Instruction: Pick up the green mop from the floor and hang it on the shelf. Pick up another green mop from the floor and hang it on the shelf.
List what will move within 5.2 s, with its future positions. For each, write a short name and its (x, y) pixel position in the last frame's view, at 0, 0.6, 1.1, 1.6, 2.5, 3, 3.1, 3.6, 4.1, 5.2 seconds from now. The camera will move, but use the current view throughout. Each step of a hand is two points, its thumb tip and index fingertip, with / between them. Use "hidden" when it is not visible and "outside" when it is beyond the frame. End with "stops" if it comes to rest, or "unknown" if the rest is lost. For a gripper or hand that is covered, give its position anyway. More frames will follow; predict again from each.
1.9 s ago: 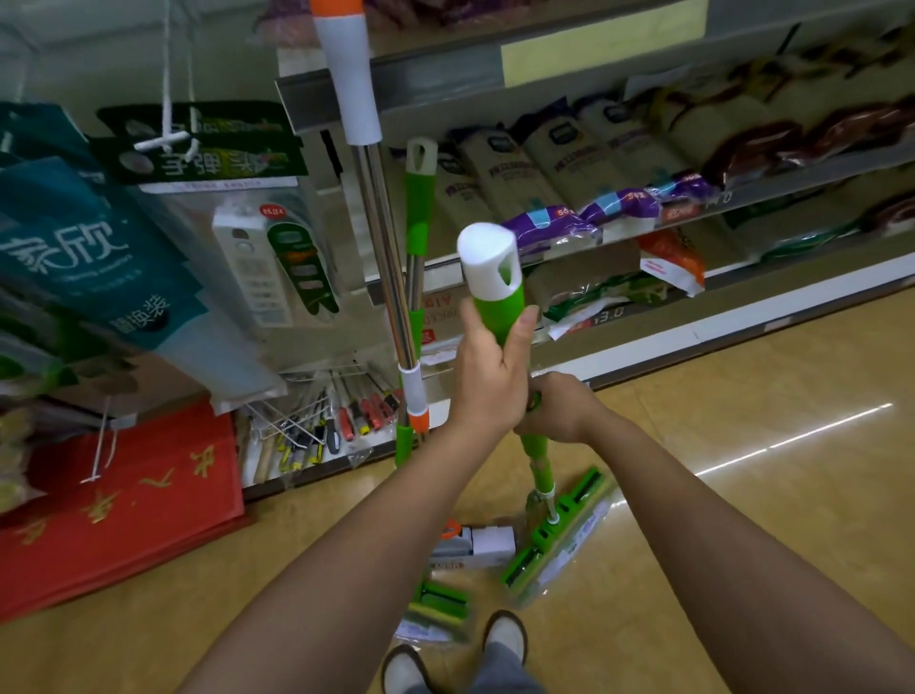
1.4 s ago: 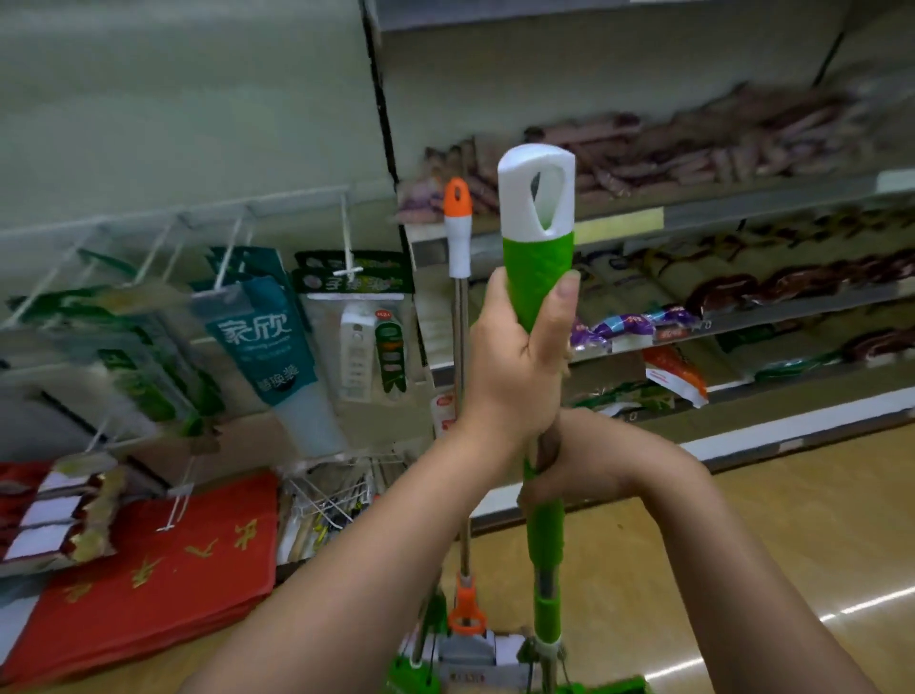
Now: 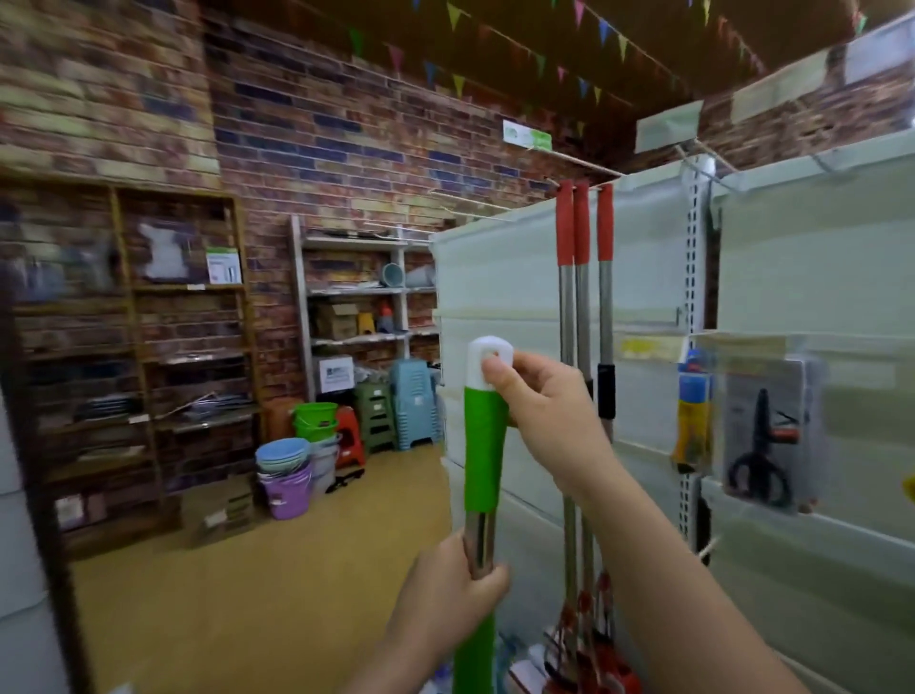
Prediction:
green sponge mop: (479, 551) (422, 406) (432, 342) (445, 320) (489, 325) (507, 323) (507, 324) (501, 405) stops
left hand: (508, 563)/(478, 570) (434, 372)/(424, 379) (443, 308)/(438, 312) (457, 281)/(455, 287) (498, 285)/(496, 289) (514, 285)/(513, 291) (516, 285)/(512, 294) (488, 323)/(486, 325) (552, 496)/(540, 493) unknown
right hand: (481, 356)/(468, 362) (401, 307)/(402, 308) (417, 255)/(423, 257) (425, 237)/(437, 241) (476, 246)/(489, 250) (491, 248)/(503, 254) (492, 249)/(504, 261) (510, 332)/(506, 338) (556, 540)/(545, 534) unknown

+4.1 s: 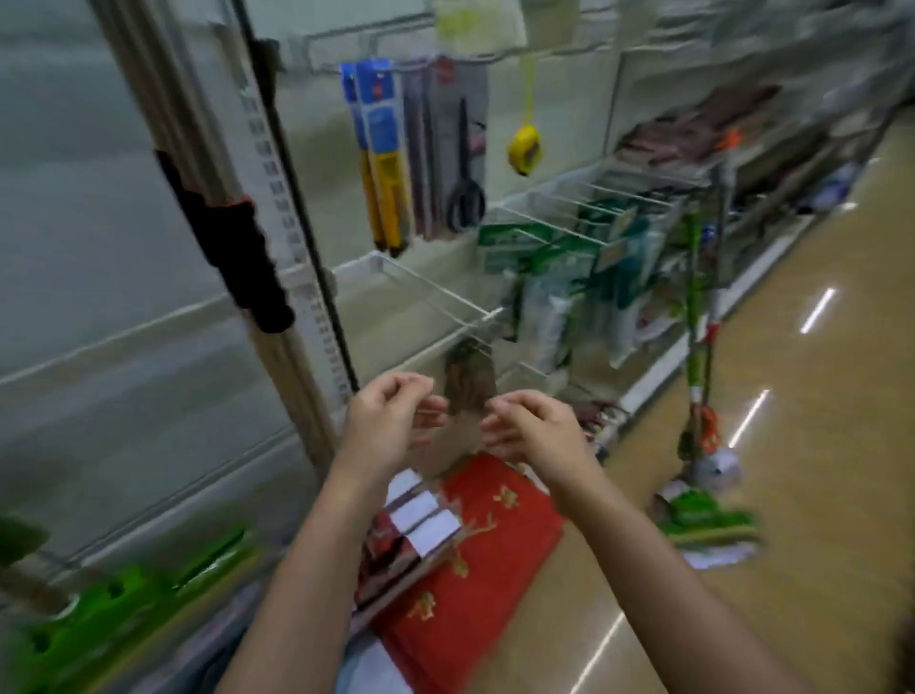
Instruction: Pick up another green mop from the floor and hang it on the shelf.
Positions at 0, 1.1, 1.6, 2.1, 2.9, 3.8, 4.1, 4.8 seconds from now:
green sponge mop: (695, 365) (695, 365) (686, 342) (670, 355) (687, 362) (708, 305) (702, 317) outside
left hand: (425, 380)/(431, 391) (762, 280)/(768, 285) (712, 284)/(721, 288) (701, 287)/(686, 290) (731, 304)/(722, 298) (782, 264)/(764, 278) (795, 277)/(794, 295) (161, 462)/(173, 562)
right hand: (492, 405)/(486, 416) (796, 304)/(790, 305) (728, 312)/(736, 309) (710, 326)/(707, 331) (718, 316)/(710, 313) (828, 174)/(819, 175) outside unknown

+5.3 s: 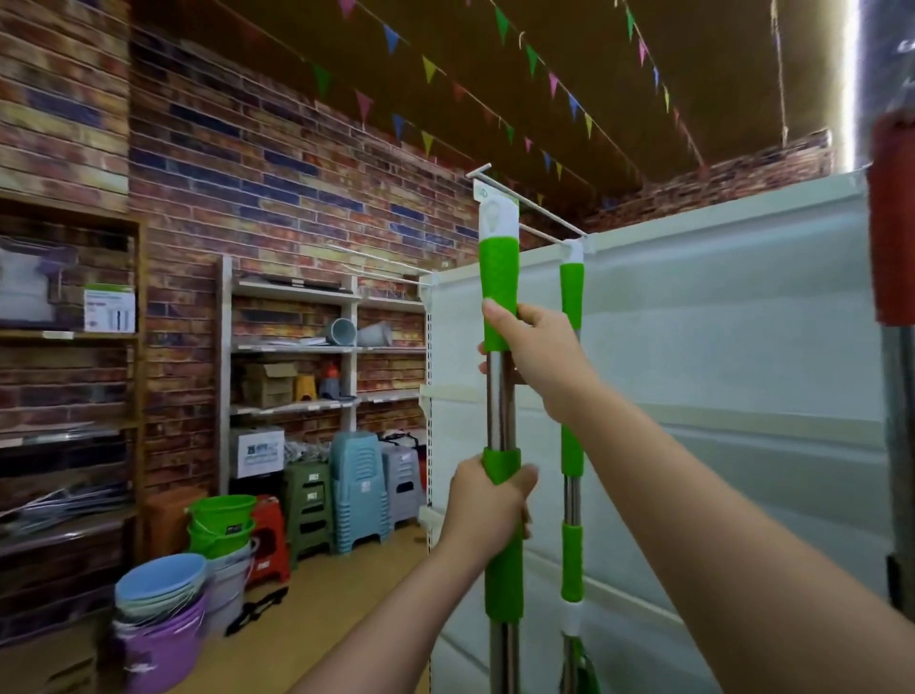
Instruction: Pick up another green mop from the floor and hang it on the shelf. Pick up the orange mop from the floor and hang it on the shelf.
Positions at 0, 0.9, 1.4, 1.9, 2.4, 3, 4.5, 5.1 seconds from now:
green sponge mop: (502, 479) (503, 413) (536, 422) (553, 428) (562, 446) (555, 501) stops
left hand: (534, 463)/(523, 473) (525, 388)/(515, 398) (555, 392)/(546, 405) (567, 393)/(564, 406) (577, 393)/(573, 407) (593, 480)/(588, 471) unknown
right hand: (479, 295)/(477, 316) (479, 273)/(481, 295) (516, 286)/(520, 308) (530, 293)/(535, 313) (540, 336)/(546, 356) (617, 461)/(630, 480) unknown

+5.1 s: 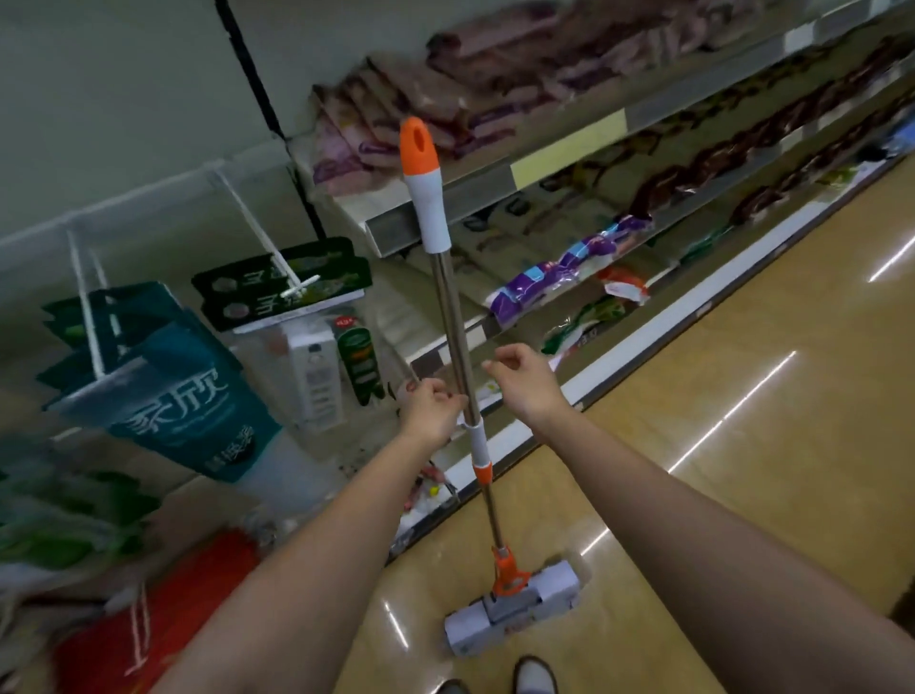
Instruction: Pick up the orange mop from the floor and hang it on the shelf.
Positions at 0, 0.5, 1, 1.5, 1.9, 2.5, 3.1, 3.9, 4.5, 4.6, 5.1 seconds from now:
orange and white mop: (475, 429) (471, 411) (453, 457) (125, 606) hidden hidden hidden hidden hidden hidden hidden
right hand: (484, 356)/(490, 349) (448, 339)/(450, 336) (420, 415)/(439, 419) outside unknown

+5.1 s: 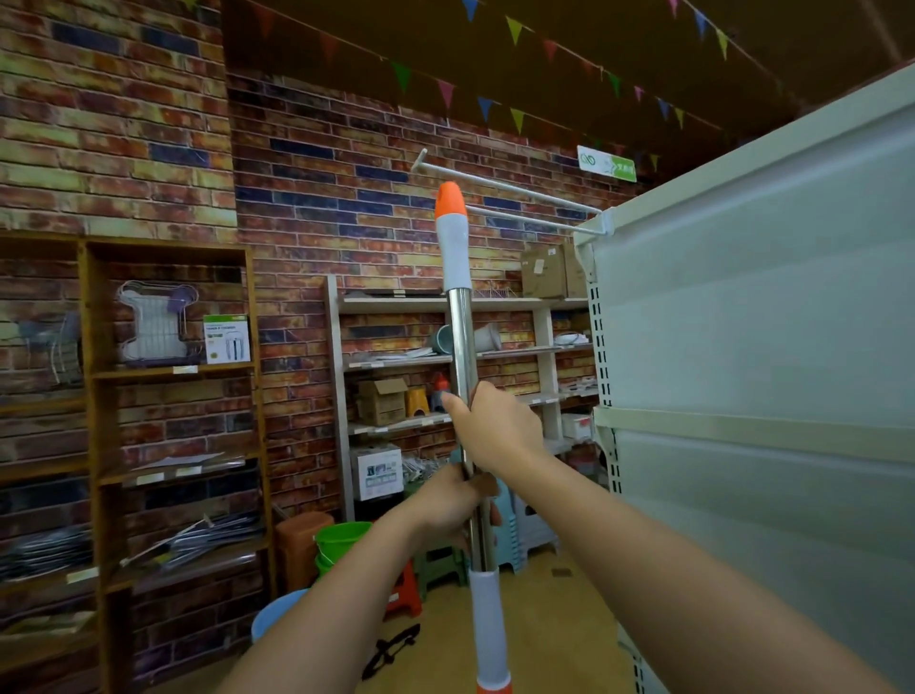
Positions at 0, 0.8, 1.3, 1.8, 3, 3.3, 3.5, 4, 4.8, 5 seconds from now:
orange and white mop: (476, 494) (454, 501) (439, 485) (436, 466) (578, 483) (611, 497) (619, 493) (611, 545) (626, 603) (622, 615)
left hand: (495, 473)/(501, 483) (469, 484)/(473, 491) (458, 513)/(461, 527) (454, 499)/(454, 506) (594, 484)/(596, 499) (621, 477)/(623, 486) (632, 472)/(630, 476) (609, 462)/(623, 477) (636, 531)/(620, 517) (635, 557)/(608, 527)
right hand: (446, 389)/(473, 411) (430, 380)/(452, 412) (467, 248)/(472, 250) (425, 210)/(454, 201) (550, 353)/(578, 380) (584, 368)/(606, 394) (596, 391)/(611, 413) (591, 439)/(596, 447) (634, 525)/(629, 528) outside

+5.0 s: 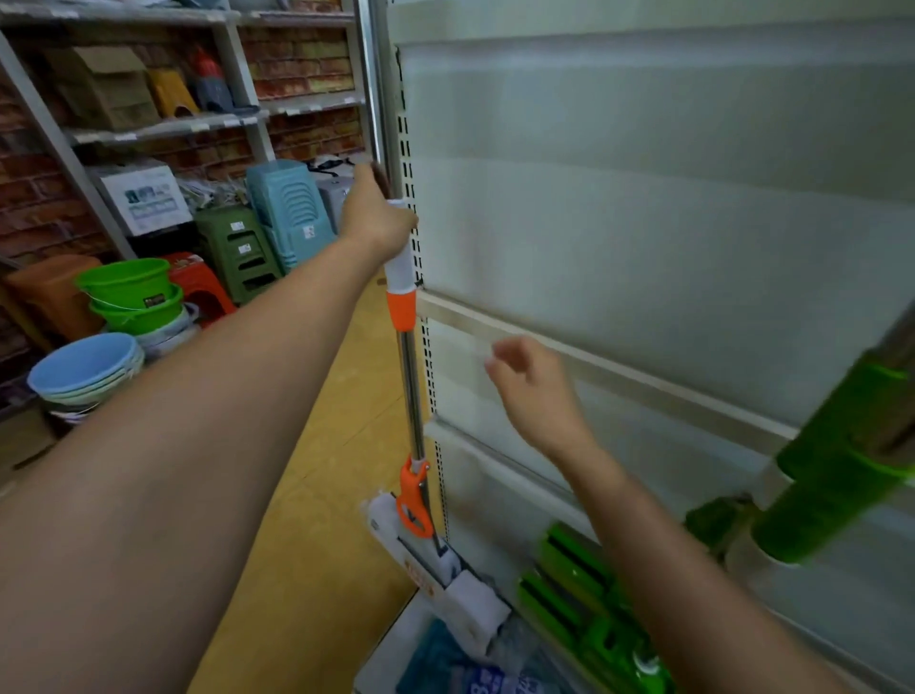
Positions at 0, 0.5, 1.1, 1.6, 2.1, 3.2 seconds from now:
green sponge mop: (829, 501) (829, 501) (891, 519) outside outside outside
left hand: (417, 218)/(389, 191) (690, 413)/(675, 381) (873, 525)/(820, 476) outside outside/(841, 514) unknown
right hand: (485, 354)/(484, 345) (564, 531)/(569, 526) (746, 623)/(795, 594) outside/(812, 644) (729, 643)/(741, 593) outside

